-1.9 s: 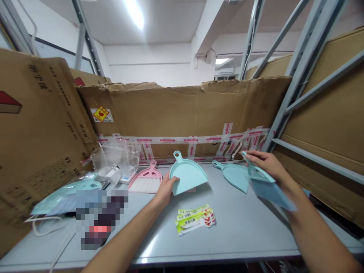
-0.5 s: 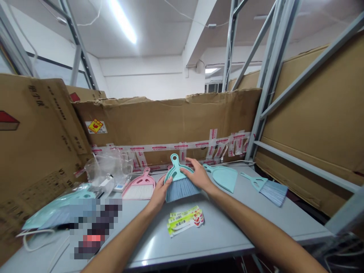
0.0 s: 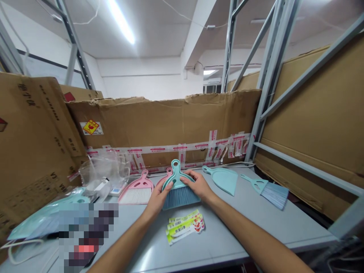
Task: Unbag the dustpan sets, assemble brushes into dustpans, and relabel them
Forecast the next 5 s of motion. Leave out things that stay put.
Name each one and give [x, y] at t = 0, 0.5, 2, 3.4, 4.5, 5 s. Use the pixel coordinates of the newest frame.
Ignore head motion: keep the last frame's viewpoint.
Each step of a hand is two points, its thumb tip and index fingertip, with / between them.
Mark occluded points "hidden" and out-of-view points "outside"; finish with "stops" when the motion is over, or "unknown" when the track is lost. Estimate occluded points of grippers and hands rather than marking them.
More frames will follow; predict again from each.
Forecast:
teal dustpan: [179, 190] [179, 190] [179, 191] [198, 187] stops
teal brush with blue bristles: [179, 187] [177, 188] [177, 188] [199, 185] [196, 182] [196, 182]
teal brush with blue bristles: [266, 189] [266, 189] [266, 189] [266, 189] [267, 186] [225, 189]
left hand: [173, 182]/[175, 177] [173, 182]/[175, 177] [172, 182]/[175, 178] [173, 190]/[175, 185] [154, 187]/[151, 195] [156, 183]/[153, 189]
right hand: [181, 178]/[181, 177] [180, 178]/[181, 179] [180, 179]/[181, 180] [200, 178]/[198, 174] [243, 171]/[241, 168] [208, 170]/[212, 170]

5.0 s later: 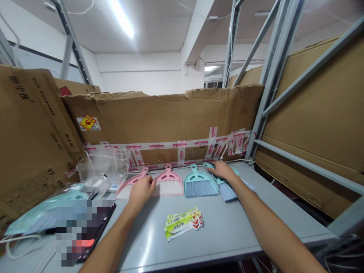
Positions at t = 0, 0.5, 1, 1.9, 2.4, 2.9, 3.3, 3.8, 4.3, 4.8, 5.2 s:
teal dustpan: [224, 174] [219, 173] [185, 186] [178, 190] [186, 201] [177, 187] [171, 194] [167, 190] [164, 187] [164, 188] [159, 183]
teal brush with blue bristles: [224, 187] [232, 184] [201, 196] [207, 184] [183, 197] [174, 186] [168, 193] [164, 188] [161, 185] [160, 185] [156, 181]
left hand: [154, 179]/[152, 186] [177, 187]/[178, 182] [181, 188]/[179, 174] [168, 179]/[169, 177] [183, 188]/[183, 188] [172, 180]/[172, 178] [171, 178]/[173, 177] [163, 173]/[164, 176] [159, 171]/[159, 176] [158, 171]/[158, 176] [150, 170]/[152, 172]
right hand: [207, 168]/[211, 167] [211, 154]/[215, 160] [181, 168]/[183, 165] [206, 152]/[202, 153] [186, 168]/[182, 164] [179, 179]/[177, 177] [174, 184]/[174, 178] [180, 177]/[177, 173] [178, 184]/[178, 186] [178, 187]/[178, 189] [181, 186]/[179, 188]

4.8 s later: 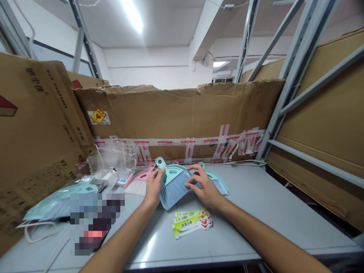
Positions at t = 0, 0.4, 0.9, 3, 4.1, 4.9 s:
teal dustpan: [173, 184] [168, 180] [174, 183] hidden [242, 178] [241, 177]
teal brush with blue bristles: [172, 182] [166, 177] [173, 181] hidden [241, 176] [239, 175]
left hand: [166, 167]/[166, 172] [158, 166]/[159, 168] [167, 168]/[167, 173] [186, 187]/[185, 189] [196, 194]/[196, 195] [194, 192]/[194, 184]
right hand: [187, 184]/[187, 187] [190, 183]/[188, 185] [187, 181]/[187, 176] unknown

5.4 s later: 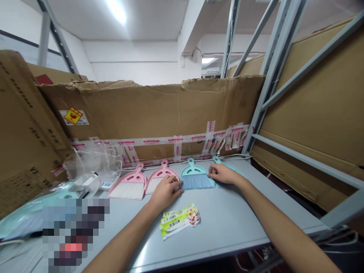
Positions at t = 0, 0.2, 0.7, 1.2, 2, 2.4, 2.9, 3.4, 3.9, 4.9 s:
green and white product label: [181, 224] [181, 224] [179, 224] [180, 220] [189, 184] [185, 183] [176, 183] [174, 183] [164, 194] [159, 198]
pile of green product labels: [179, 217] [179, 217] [176, 218] [177, 212] [183, 208] stops
left hand: [182, 191]/[184, 183] [179, 189]/[181, 184] [171, 186]/[173, 187] [172, 186]/[174, 189] [176, 188]/[179, 192] [176, 184]/[174, 189] [166, 177]/[166, 176] [165, 177]/[164, 174] [156, 193]/[155, 187] [153, 200]/[139, 208]
right hand: [208, 175]/[211, 175] [204, 173]/[208, 174] [185, 234]/[177, 210] [181, 218]/[185, 211] [182, 189]/[184, 189] [187, 177]/[189, 182] [187, 188]/[181, 176] [188, 188]/[181, 184] [179, 191]/[174, 193] [173, 194]/[170, 196]

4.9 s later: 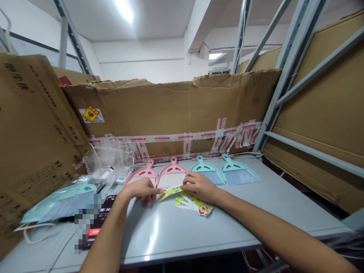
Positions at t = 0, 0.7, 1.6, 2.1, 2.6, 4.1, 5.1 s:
green and white product label: [171, 192] [174, 177] [172, 187] [174, 183] [174, 181] [177, 178] [177, 178]
green and white product label: [195, 206] [195, 206] [195, 206] [195, 206] [195, 206] [192, 206] [191, 179]
left hand: [165, 194]/[152, 200] [168, 177]/[165, 188] [170, 187]/[158, 201] [165, 179]/[157, 184] [166, 180]/[157, 185] [184, 203]/[178, 199] [177, 175]/[169, 183]
right hand: [184, 189]/[181, 190] [188, 179]/[183, 179] [185, 187]/[181, 188] [182, 186]/[183, 183] [182, 187]/[182, 182] [198, 218]/[193, 206] [192, 171]/[195, 173]

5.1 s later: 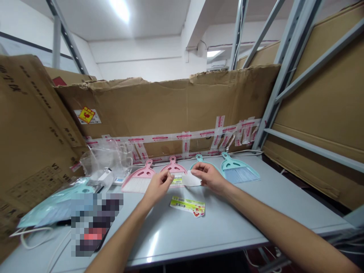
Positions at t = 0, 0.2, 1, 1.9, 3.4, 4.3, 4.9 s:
green and white product label: [189, 179] [197, 186] [183, 189] [182, 180] [205, 190] [205, 183] [205, 179]
left hand: [175, 175]/[167, 183] [174, 174]/[167, 182] [186, 188]/[189, 183] [181, 184]/[182, 171] [198, 188]/[189, 174] [199, 182]/[192, 171] [198, 184]/[197, 182]
right hand: [191, 171]/[194, 173] [195, 174]/[199, 174] [186, 177]/[181, 178] [187, 177]/[184, 171] [220, 189]/[216, 192] [220, 183]/[215, 185] [218, 182]/[212, 180]

